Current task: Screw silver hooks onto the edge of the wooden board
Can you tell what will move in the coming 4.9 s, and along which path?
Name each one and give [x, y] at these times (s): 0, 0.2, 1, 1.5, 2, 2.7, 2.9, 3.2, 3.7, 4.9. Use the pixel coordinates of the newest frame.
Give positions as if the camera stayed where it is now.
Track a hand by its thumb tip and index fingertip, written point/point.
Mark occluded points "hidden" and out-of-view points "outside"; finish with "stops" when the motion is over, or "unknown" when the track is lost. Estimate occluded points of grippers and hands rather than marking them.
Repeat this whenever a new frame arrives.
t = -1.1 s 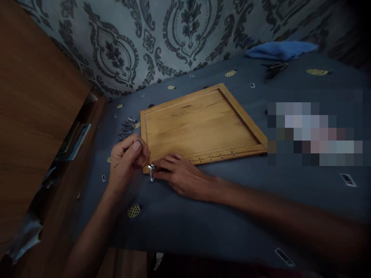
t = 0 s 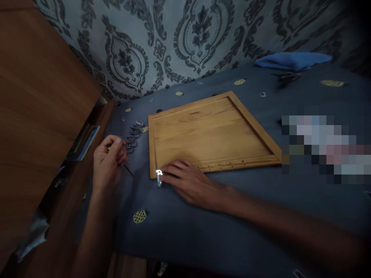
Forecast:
yellow and black screwdriver: [119, 158] [115, 160] [126, 159] [126, 161] [148, 168] [150, 165] [151, 164] [152, 163] [151, 164] [128, 160]
left hand: [126, 136]/[121, 147] [121, 139]/[116, 148] [127, 160]/[131, 159] [131, 159]/[132, 160] [161, 172]/[159, 172] [163, 173]/[160, 172] [164, 173]/[159, 171] [164, 173]/[158, 172] [168, 174]/[159, 171] [131, 139]/[132, 152]

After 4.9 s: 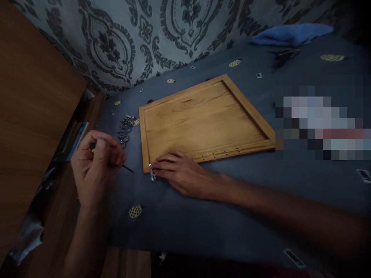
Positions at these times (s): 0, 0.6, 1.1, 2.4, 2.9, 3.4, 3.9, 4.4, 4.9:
yellow and black screwdriver: [109, 158] [120, 157] [124, 157] [137, 158] [135, 157] [134, 156] [138, 155] [138, 154] [150, 130]
left hand: [108, 133]/[115, 148] [98, 127]/[117, 155] [107, 132]/[124, 153] [124, 135]/[136, 142] [131, 152]/[128, 146] [137, 150]/[138, 146] [143, 176]/[139, 152] [156, 176]/[154, 167] [158, 178]/[155, 164]
right hand: [164, 177]/[151, 175] [163, 177]/[150, 174] [162, 176]/[150, 174] [162, 178]/[147, 175] [162, 179]/[151, 174] [159, 168]/[144, 157] [137, 165]/[131, 160] [133, 164]/[143, 168] [135, 142]/[145, 146]

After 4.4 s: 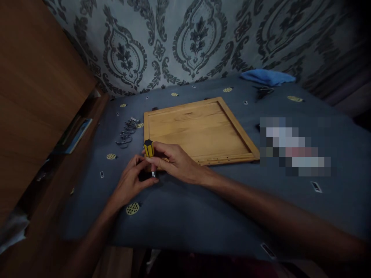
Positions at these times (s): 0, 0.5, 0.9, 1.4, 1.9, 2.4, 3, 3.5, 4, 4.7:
yellow and black screwdriver: [150, 151] [166, 131] [157, 144] [156, 145] [142, 158] [150, 145] [151, 147] [152, 144] [150, 148] [144, 157]
left hand: [157, 176]/[155, 167] [159, 177]/[156, 165] [160, 179]/[155, 167] [159, 178]/[154, 168] [157, 178]/[153, 170] [157, 176]/[155, 163] [155, 177]/[153, 169] [152, 174]/[153, 169] [155, 178]/[152, 167] [142, 156]/[147, 143]
right hand: [145, 159]/[153, 164] [153, 139]/[158, 144] [149, 151]/[155, 154] [149, 152]/[156, 155] [138, 164]/[150, 165] [143, 154]/[158, 155] [144, 155]/[158, 155] [144, 152]/[159, 154] [142, 157]/[157, 158] [150, 174]/[152, 168]

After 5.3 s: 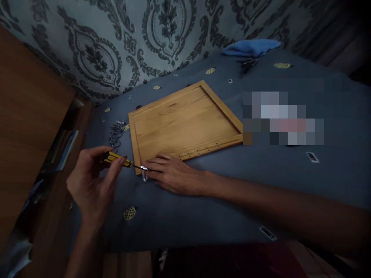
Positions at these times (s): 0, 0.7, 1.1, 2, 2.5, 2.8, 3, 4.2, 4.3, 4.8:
left hand: [122, 153]/[113, 148] [124, 155]/[122, 140] [125, 155]/[120, 138] [128, 154]/[121, 141] [129, 155]/[124, 146] [129, 156]/[126, 144] [129, 152]/[124, 144] [122, 137]/[131, 147] [119, 134]/[128, 143] [114, 129]/[121, 135]

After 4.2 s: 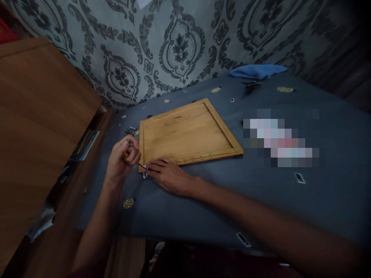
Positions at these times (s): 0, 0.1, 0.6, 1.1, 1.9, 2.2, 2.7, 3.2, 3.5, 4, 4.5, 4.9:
yellow and black screwdriver: [130, 158] [129, 156] [129, 153] [129, 155] [129, 153] [131, 151] [130, 151] [130, 154] [128, 154] [130, 154] [132, 153] [129, 155]
left hand: [130, 139]/[136, 147] [128, 136]/[134, 144] [126, 133]/[130, 138] [127, 133]/[129, 136] [124, 132]/[132, 140] [126, 130]/[135, 142] [123, 131]/[132, 141] [127, 136]/[136, 150] [120, 130]/[131, 144] [130, 139]/[131, 145] [134, 136]/[139, 142] [128, 136]/[130, 143]

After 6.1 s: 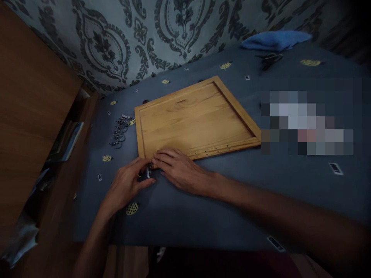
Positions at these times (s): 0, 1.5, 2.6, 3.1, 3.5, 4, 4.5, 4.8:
left hand: [155, 176]/[155, 164] [108, 130]/[122, 144] [138, 143]/[137, 141] [140, 157]/[141, 149] [140, 155]/[135, 149] [138, 159]/[139, 144] [133, 155]/[125, 146] [134, 158]/[125, 149]

